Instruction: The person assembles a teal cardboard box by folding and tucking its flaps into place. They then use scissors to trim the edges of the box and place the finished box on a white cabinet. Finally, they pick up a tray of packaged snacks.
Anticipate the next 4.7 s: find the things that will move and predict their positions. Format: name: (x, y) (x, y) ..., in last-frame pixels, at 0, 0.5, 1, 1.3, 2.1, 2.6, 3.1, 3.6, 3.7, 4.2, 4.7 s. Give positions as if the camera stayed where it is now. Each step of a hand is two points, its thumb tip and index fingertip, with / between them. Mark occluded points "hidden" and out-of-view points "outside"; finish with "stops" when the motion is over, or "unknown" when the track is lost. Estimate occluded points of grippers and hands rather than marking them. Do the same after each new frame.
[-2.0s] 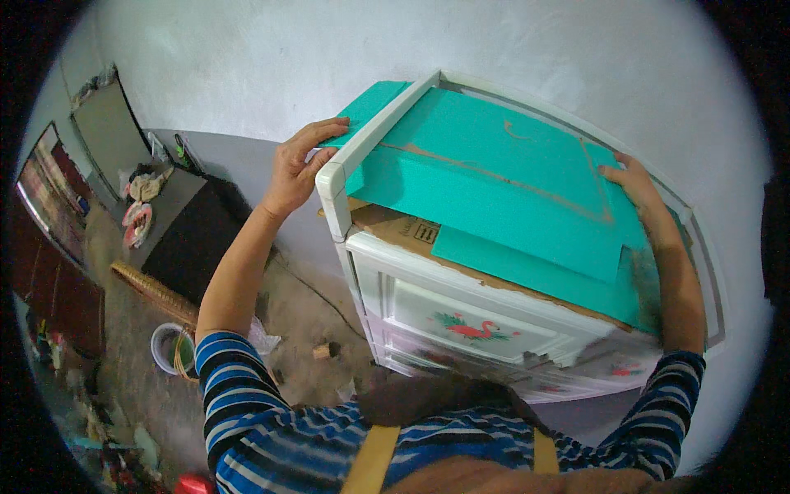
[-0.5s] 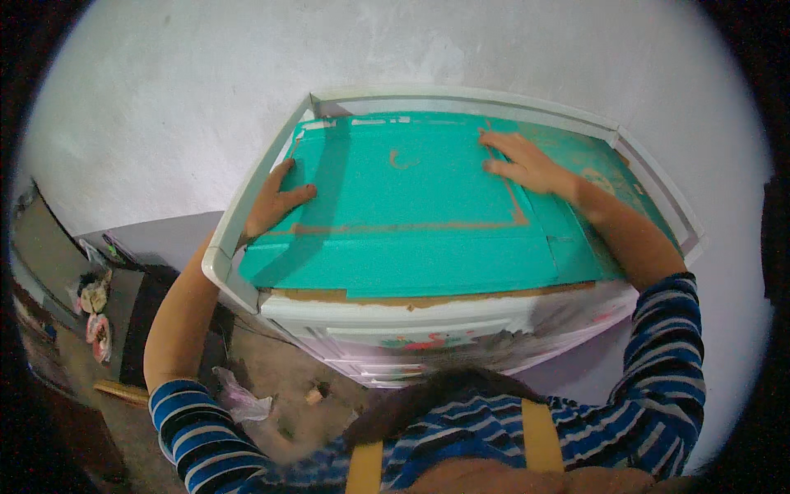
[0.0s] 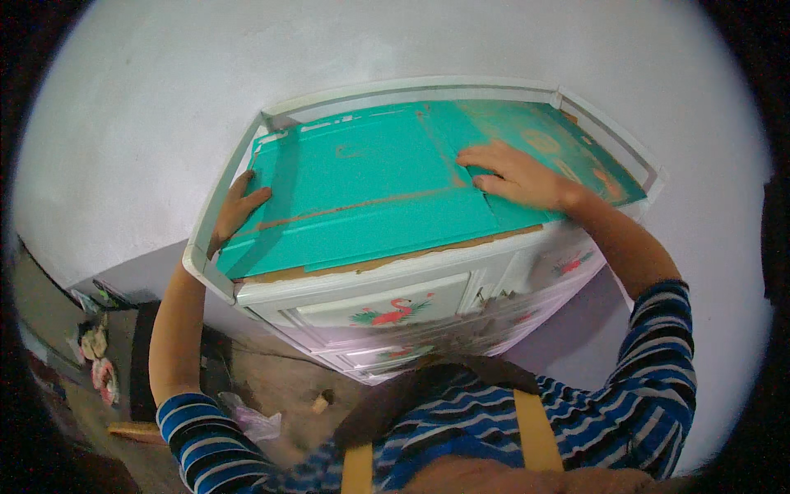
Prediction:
teal flattened cardboard box: (358, 185) (354, 183) (391, 181) (367, 178) (364, 182) (350, 180) (326, 193) (331, 186) (336, 184) (332, 185) (349, 185)
left hand: (268, 191)/(251, 173) (232, 205)/(242, 212) (255, 77)/(247, 40) (356, 148)/(325, 123) (371, 170)/(335, 149) (372, 202)/(341, 189) (221, 243)/(234, 225) (236, 234)/(251, 210) (243, 218)/(257, 193) (265, 182)/(271, 175) (292, 185)/(281, 175)
right hand: (480, 185)/(463, 162) (510, 234)/(504, 194) (575, 203)/(576, 178) (557, 212)/(558, 189) (457, 196)/(449, 157) (466, 168)/(462, 148) (479, 152)/(478, 137) (489, 151)/(484, 139) (489, 153)/(484, 142) (462, 167)/(463, 154) (477, 166)/(473, 155)

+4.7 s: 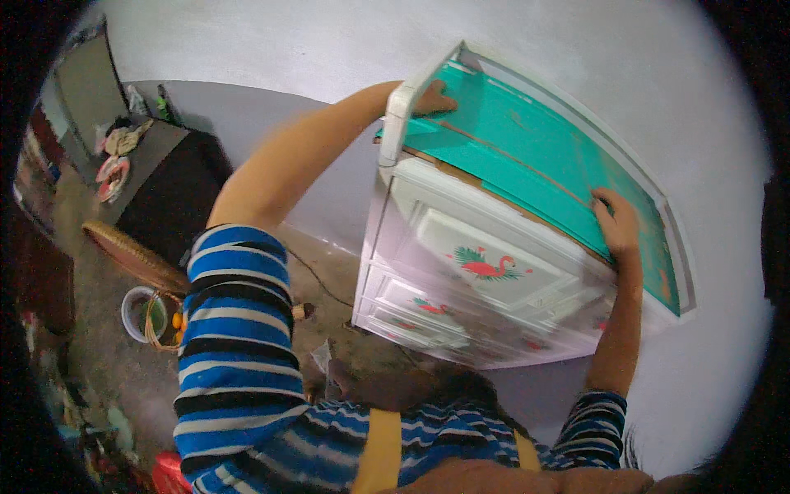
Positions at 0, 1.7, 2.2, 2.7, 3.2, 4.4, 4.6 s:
left hand: (460, 109)/(445, 94) outside outside outside outside outside outside
right hand: (599, 204)/(599, 194) (594, 191)/(599, 160) (408, 405)/(404, 403) (352, 415)/(351, 411) (295, 464)/(295, 460) outside (243, 488)/(243, 484)

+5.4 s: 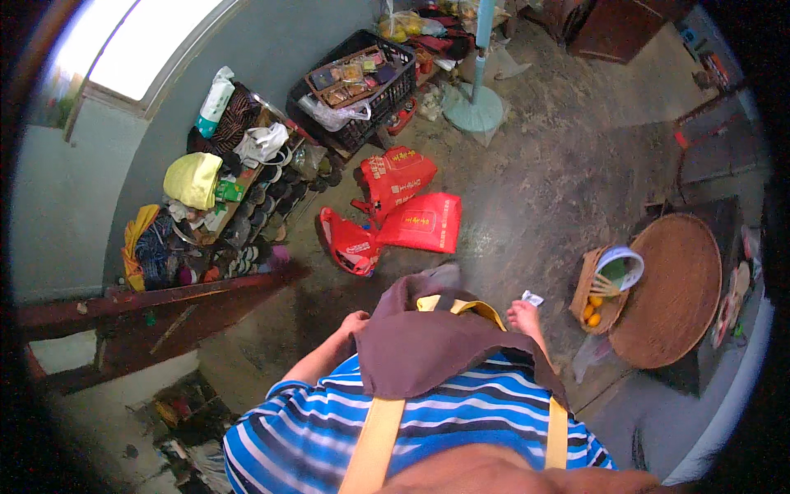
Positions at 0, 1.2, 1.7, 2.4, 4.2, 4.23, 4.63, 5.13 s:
brown tray of packaged mooncakes: (354, 75) (354, 75) (360, 91) (358, 66) (390, 122) stops
left hand: (375, 321)/(372, 319) (376, 109)/(381, 114) (376, 113)/(380, 116) (373, 83)/(371, 84) (408, 149)/(406, 149) stops
right hand: (514, 306)/(511, 304) (377, 60)/(376, 59) (359, 75)/(364, 79) (363, 51)/(367, 56) (383, 66)/(375, 61) (381, 70)/(373, 65) (367, 115)/(362, 114) (378, 117)/(369, 119)

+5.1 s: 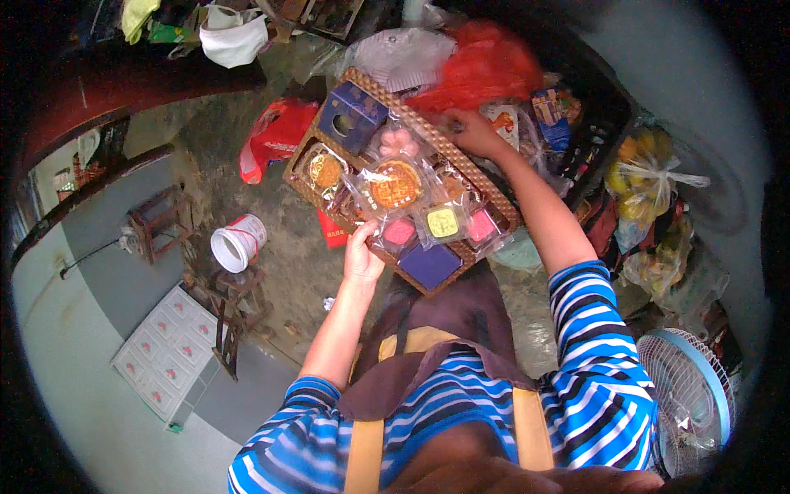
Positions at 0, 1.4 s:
right hand: (441, 134)/(444, 111) (492, 129)/(511, 120)

